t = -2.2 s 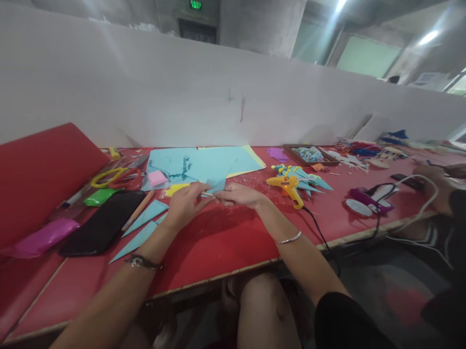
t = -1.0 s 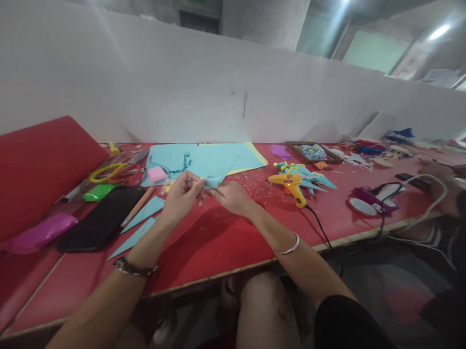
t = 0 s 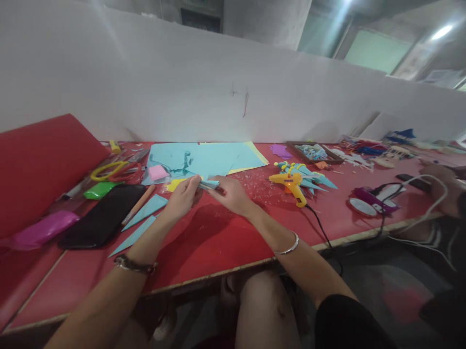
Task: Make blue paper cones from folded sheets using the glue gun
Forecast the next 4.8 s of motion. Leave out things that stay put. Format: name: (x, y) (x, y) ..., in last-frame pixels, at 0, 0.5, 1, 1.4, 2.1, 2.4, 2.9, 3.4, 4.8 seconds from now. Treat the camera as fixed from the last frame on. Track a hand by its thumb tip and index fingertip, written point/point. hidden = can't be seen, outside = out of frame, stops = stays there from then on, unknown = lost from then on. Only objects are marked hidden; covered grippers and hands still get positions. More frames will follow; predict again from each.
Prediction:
thin wooden stick: (222, 191) (224, 189) (223, 191) (221, 193) (223, 193) (223, 194) (224, 194) hidden (242, 191)
left hand: (202, 175)/(195, 192) (197, 175)/(194, 193) (201, 179)/(196, 195) (199, 177)/(195, 192) (204, 184)/(202, 187) (204, 184)/(198, 193) (202, 180)/(193, 196) (206, 188)/(201, 196) (204, 181)/(196, 199)
right hand: (207, 189)/(204, 186) (207, 186)/(207, 191) (205, 191)/(208, 200) (203, 191)/(208, 195) (209, 190)/(213, 202) (209, 190)/(211, 202) (207, 193)/(202, 188) (209, 191)/(204, 198) (207, 190)/(209, 192)

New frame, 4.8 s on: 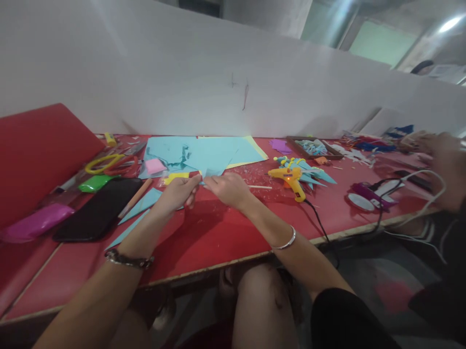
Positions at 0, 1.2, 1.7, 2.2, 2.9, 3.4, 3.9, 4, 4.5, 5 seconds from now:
blue paper triangle, curled: (209, 175) (211, 175) (191, 170) (193, 185) (197, 186) stops
blue paper triangle, curled: hidden hidden (209, 175) (211, 174) (216, 168) (199, 166) (197, 167) (199, 169) (202, 174) (204, 172)
thin wooden stick: (240, 185) (236, 186) (236, 180) (239, 181) (233, 170) (222, 175) (224, 172) (219, 176) (224, 179) (224, 182)
left hand: (201, 175)/(193, 193) (202, 175)/(194, 192) (188, 171)/(183, 183) (190, 191)/(185, 190) (197, 182)/(192, 188) (202, 175)/(201, 184) (190, 167)/(193, 180) (191, 166)/(197, 179) (203, 175)/(203, 182) (200, 174)/(200, 189)
right hand: (204, 184)/(207, 186) (204, 184)/(206, 183) (217, 177)/(214, 175) (216, 174)/(216, 171) (213, 161)/(214, 167) (201, 170)/(206, 178) (205, 168)/(203, 163) (204, 171)/(204, 157) (200, 180)/(198, 187) (200, 175)/(199, 167)

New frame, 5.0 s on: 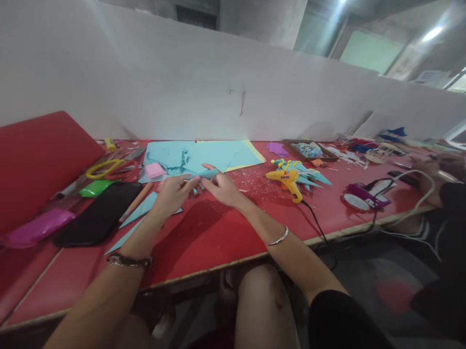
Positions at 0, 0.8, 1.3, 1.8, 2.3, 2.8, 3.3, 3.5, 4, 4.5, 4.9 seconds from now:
left hand: (200, 177)/(201, 192) (201, 178)/(201, 188) (201, 180)/(199, 186) (199, 178)/(195, 189) (191, 172)/(192, 190) (192, 172)/(192, 191) (198, 176)/(193, 191) (199, 178)/(193, 194) (198, 178)/(192, 193) (195, 174)/(188, 195) (199, 181)/(190, 194)
right hand: (200, 179)/(199, 171) (203, 179)/(205, 173) (202, 182)/(204, 180) (201, 181)/(203, 192) (200, 182)/(203, 191) (200, 185)/(203, 187) (202, 184)/(212, 196) (201, 186)/(210, 198) (198, 189)/(202, 195) (204, 184)/(198, 183) (204, 185)/(207, 195)

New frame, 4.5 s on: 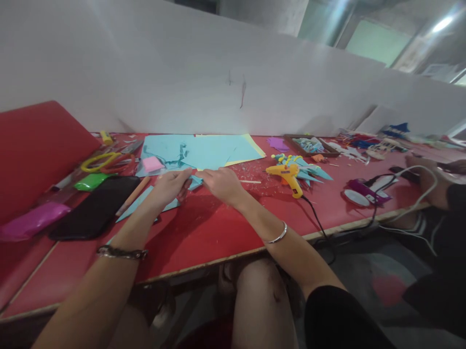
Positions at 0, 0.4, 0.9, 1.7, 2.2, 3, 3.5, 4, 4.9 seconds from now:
left hand: (193, 168)/(185, 189) (197, 175)/(187, 188) (193, 169)/(183, 188) (198, 172)/(190, 190) (195, 168)/(191, 186) (191, 169)/(184, 188) (192, 169)/(187, 185) (194, 171)/(186, 190) (191, 166)/(191, 174)
right hand: (201, 178)/(196, 178) (202, 180)/(205, 189) (201, 178)/(194, 173) (198, 179)/(196, 181) (198, 177)/(194, 180) (199, 179)/(197, 178) (193, 181)/(198, 178) (195, 181)/(197, 181) (197, 182)/(195, 173)

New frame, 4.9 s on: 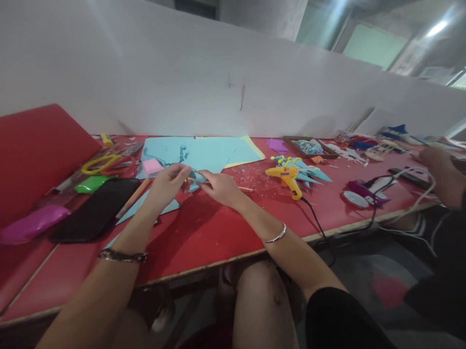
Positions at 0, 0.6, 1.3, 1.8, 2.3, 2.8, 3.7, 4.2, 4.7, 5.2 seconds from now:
blue paper triangle, curled: (197, 176) (187, 170) (197, 176) (201, 180) (200, 176) (205, 177) (205, 171) (203, 169) stops
left hand: (191, 168)/(191, 177) (182, 170)/(184, 164) (192, 178)/(193, 176) (197, 180)/(201, 176) (198, 181)/(199, 182) (199, 181)/(200, 182) (194, 179)/(196, 179) stops
right hand: (197, 184)/(195, 175) (208, 181)/(202, 171) (199, 181)/(195, 170) (201, 178)/(198, 174) (202, 179)/(200, 172) (209, 176)/(205, 174) (213, 166)/(211, 168) (208, 169)/(207, 166) (210, 167)/(207, 167) (209, 171)/(207, 170)

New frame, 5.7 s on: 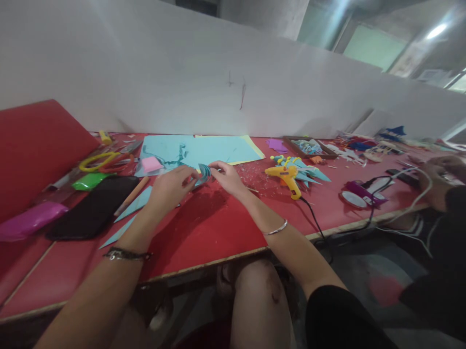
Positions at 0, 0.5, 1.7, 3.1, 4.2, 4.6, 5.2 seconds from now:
blue paper triangle, curled: (197, 184) (197, 184) (198, 181) (201, 178) (202, 179) (204, 176) (208, 179)
blue paper triangle, curled: (204, 173) (205, 173) (212, 173) (213, 178) (211, 178) (208, 176) (205, 167)
left hand: (195, 179)/(197, 180) (197, 182)/(199, 183) (191, 183)/(192, 178) (196, 180)/(196, 178) (197, 177)/(198, 176) (198, 172)/(197, 172) (199, 174)/(197, 169)
right hand: (209, 169)/(207, 169) (210, 172)/(208, 171) (217, 175)/(215, 179) (221, 177)/(216, 181) (219, 178)/(214, 176) (214, 170)/(214, 173) (214, 169)/(213, 167)

